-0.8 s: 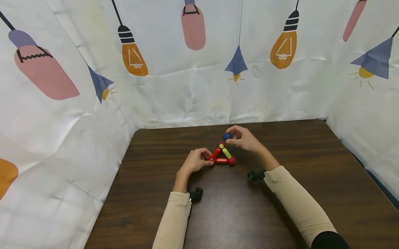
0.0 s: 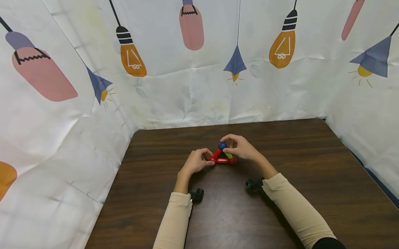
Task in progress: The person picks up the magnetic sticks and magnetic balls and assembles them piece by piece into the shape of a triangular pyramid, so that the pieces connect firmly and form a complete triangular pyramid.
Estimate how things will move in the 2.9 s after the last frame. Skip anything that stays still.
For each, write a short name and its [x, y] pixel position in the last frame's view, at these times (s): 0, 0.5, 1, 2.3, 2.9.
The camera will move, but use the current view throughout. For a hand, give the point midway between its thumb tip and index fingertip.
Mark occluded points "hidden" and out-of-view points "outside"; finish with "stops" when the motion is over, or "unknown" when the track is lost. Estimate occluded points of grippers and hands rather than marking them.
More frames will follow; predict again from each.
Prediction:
right hand: [217, 147] [218, 147] [227, 152] [232, 160] [232, 160]

